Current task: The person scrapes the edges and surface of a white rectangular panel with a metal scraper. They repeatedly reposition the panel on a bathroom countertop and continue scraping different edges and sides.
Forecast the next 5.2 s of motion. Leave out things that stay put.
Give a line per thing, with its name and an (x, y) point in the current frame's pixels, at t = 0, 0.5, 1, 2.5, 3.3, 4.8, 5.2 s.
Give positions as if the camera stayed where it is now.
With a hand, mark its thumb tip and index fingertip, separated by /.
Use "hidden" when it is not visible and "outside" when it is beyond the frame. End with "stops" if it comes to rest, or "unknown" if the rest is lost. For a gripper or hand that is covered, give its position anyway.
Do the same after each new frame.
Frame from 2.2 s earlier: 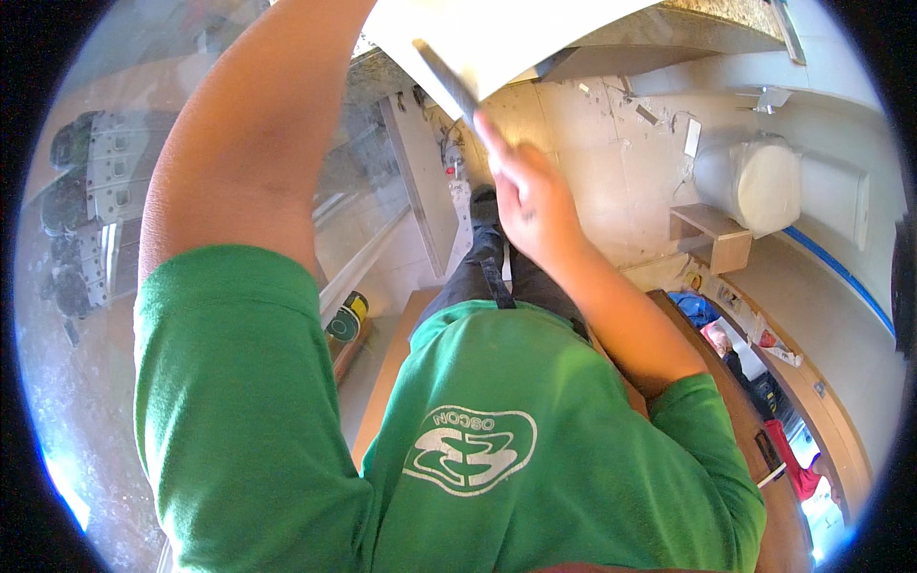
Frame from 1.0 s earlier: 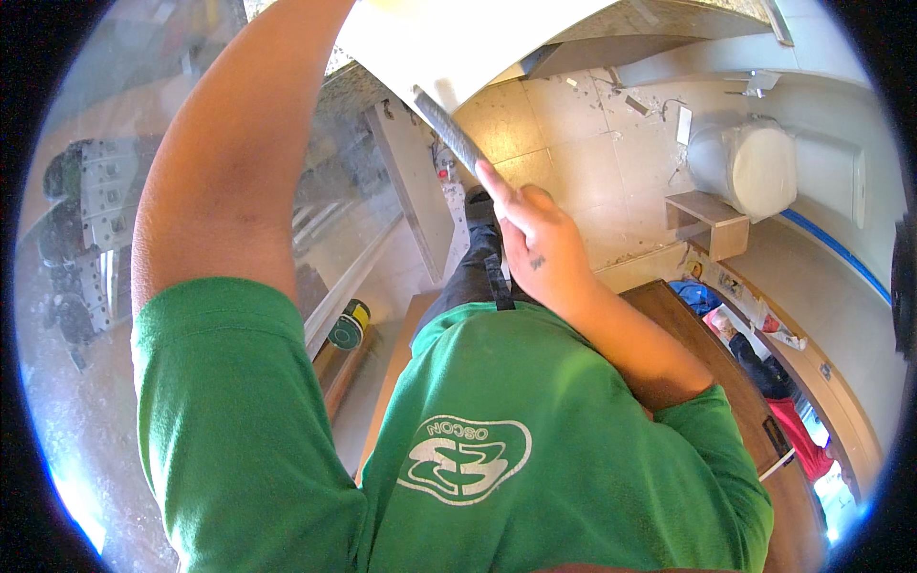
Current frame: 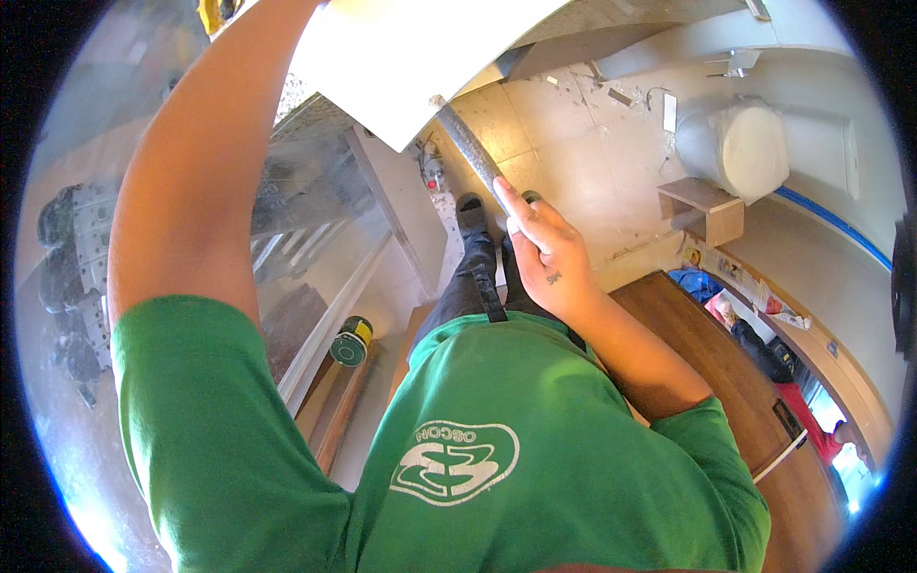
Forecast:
metal file scraper with black handle: (480, 160) (465, 72) (458, 49) (446, 110) (446, 81) (462, 77) (483, 54)
right hand: (517, 228)/(499, 180) (496, 158)/(477, 97) (489, 121)/(475, 72) (478, 185)/(460, 122) (473, 168)/(454, 98) (478, 163)/(475, 92) (486, 133)/(497, 61)

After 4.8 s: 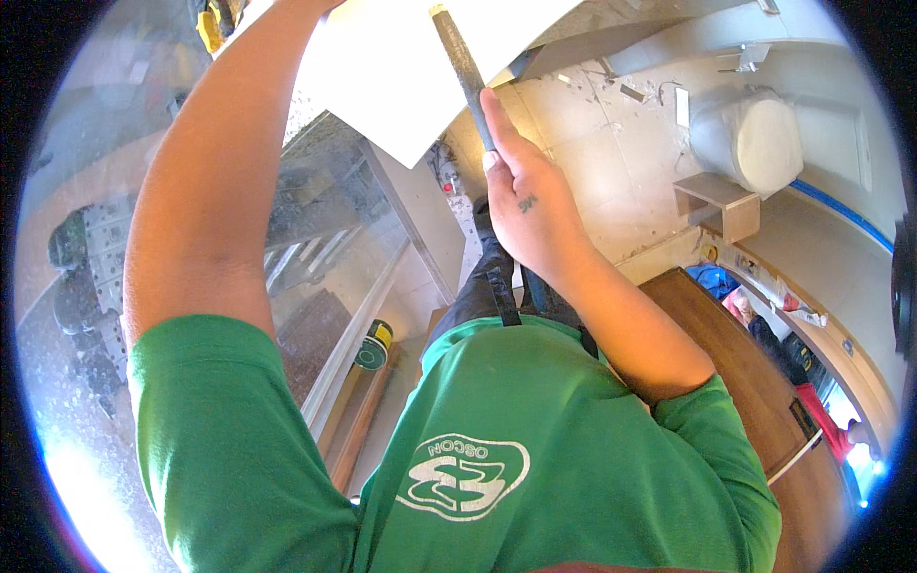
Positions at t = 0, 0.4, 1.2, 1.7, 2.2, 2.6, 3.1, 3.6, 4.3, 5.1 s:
metal file scraper with black handle: (474, 89) (495, 63) (535, 42) (514, 121) (538, 63) (538, 103) (516, 116) (513, 81) (494, 110) (690, 189)
white rectangular panel: (401, 57) (406, 54) (412, 35) (419, 34) (426, 33) (423, 35) (418, 39) (418, 35) (417, 29) outside
right hand: (494, 177)/(489, 104) (501, 145)/(510, 71) (532, 131)/(538, 67) (533, 188)/(532, 128) (547, 127)/(551, 71) (551, 148)/(555, 90) (544, 165)/(533, 113) (534, 138)/(527, 76) (527, 165)/(514, 107) (679, 193)/(695, 168)

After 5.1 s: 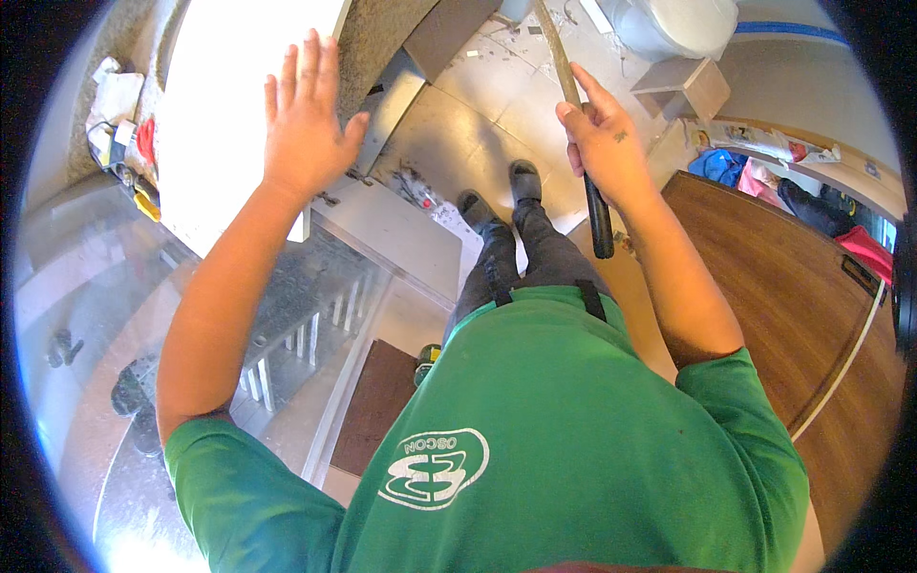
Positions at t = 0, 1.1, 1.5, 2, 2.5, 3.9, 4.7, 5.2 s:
metal file scraper with black handle: (572, 97) (348, 77) (371, 65) (361, 49) (355, 24) (337, 96) (336, 46) (341, 49)
white rectangular panel: (236, 86) (289, 96) (289, 95) (293, 91) (292, 91) (295, 111) hidden hidden
left hand: (352, 105)/(324, 40) (247, 34)/(209, 28) (244, 32)/(212, 24) (239, 41)/(209, 25) (239, 39)/(210, 27) (240, 30)/(210, 20) unknown
right hand: (555, 110)/(569, 72) (386, 121)/(352, 82) (407, 111)/(387, 72) (396, 88)/(372, 45) (390, 60)/(366, 23) (384, 128)/(347, 94) (386, 93)/(349, 55) (379, 85)/(340, 47)

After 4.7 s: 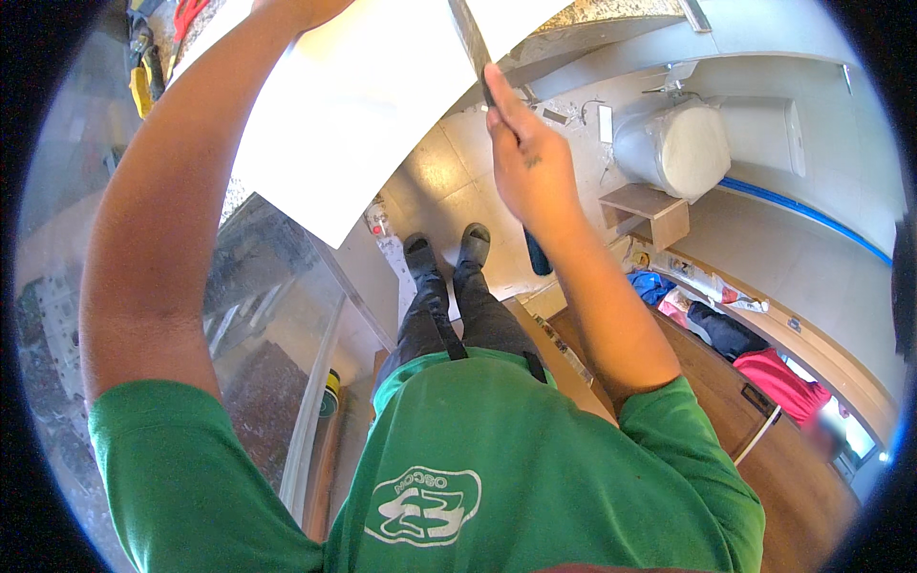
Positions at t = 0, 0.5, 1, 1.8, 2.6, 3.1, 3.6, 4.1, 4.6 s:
metal file scraper with black handle: (483, 69) (493, 79) (453, 123) (565, 60) (508, 98) (528, 68) (559, 36) (574, 10) (465, 155)
white rectangular panel: hidden hidden hidden (385, 66) (419, 15) hidden hidden hidden (423, 6)
right hand: (495, 145)/(491, 88) (500, 136)/(498, 78) (478, 197)/(470, 138) (550, 87)/(569, 45) (520, 160)/(530, 107) (546, 119)/(546, 73) (563, 89)/(571, 46) (578, 56)/(580, 19) (523, 215)/(502, 162)

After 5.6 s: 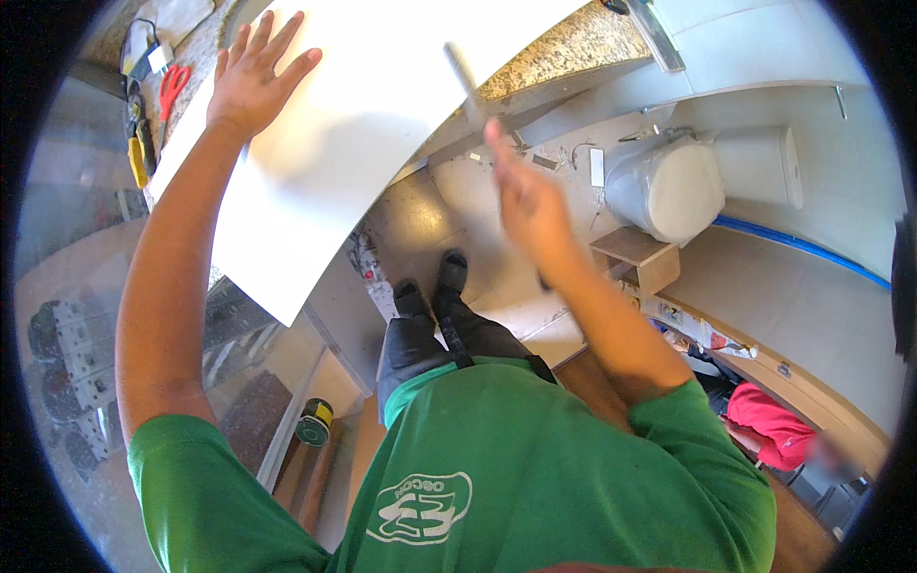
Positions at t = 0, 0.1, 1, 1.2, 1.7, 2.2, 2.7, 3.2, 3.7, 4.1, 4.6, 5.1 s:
metal file scraper with black handle: (483, 115) (435, 184) (551, 106) (542, 248) (592, 326) (579, 312) (575, 286) (572, 324) (564, 354) (563, 327) (576, 275) (591, 290)
white rectangular panel: (352, 97) (352, 97) (348, 106) (360, 91) (398, 38) stops
right hand: (501, 175)/(495, 122) (476, 229)/(463, 177) (548, 157)/(551, 120) (550, 284)/(551, 253) (590, 341)/(595, 321) (582, 330)/(582, 311) (578, 306)/(578, 286) (569, 343)/(573, 323) (559, 370)/(563, 351) (562, 341)/(562, 323) (578, 293)/(576, 272) (581, 299)/(580, 300)

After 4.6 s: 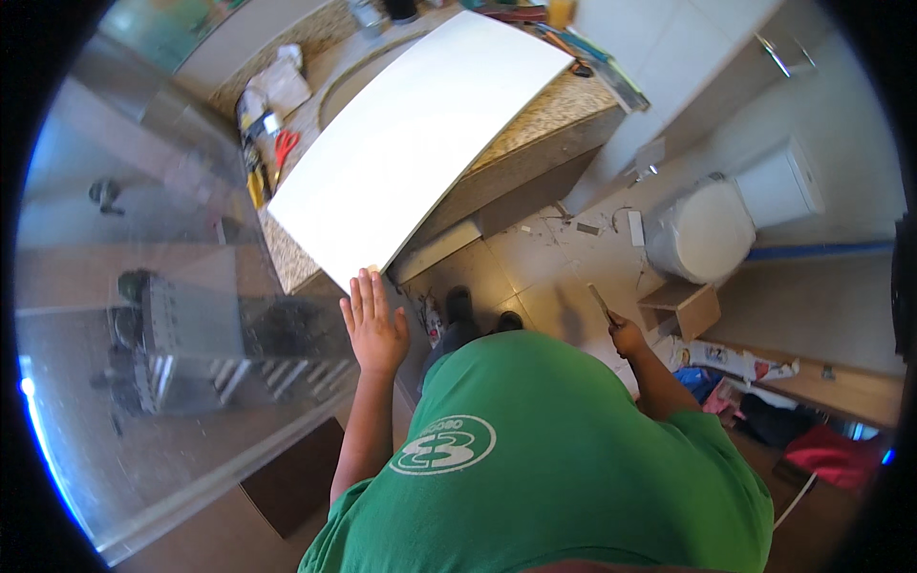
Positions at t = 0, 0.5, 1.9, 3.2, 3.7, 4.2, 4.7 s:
metal file scraper with black handle: (608, 314) (618, 322) (609, 315) (612, 346) (544, 220) (471, 254) (479, 205)
white rectangular panel: (408, 132) (408, 132) (408, 132) (412, 148) (421, 158) stops
left hand: (396, 312)/(370, 275) (423, 307)/(421, 320) (462, 199)/(474, 216) (412, 222)/(433, 214) (432, 112)/(423, 94) (429, 111)/(415, 88) (429, 111)/(416, 87)
right hand: (610, 329)/(608, 311) (609, 330)/(610, 333) (592, 330)/(601, 333) (604, 360)/(611, 365) (554, 275)/(559, 239) (504, 303)/(493, 268) (499, 262)/(495, 225)

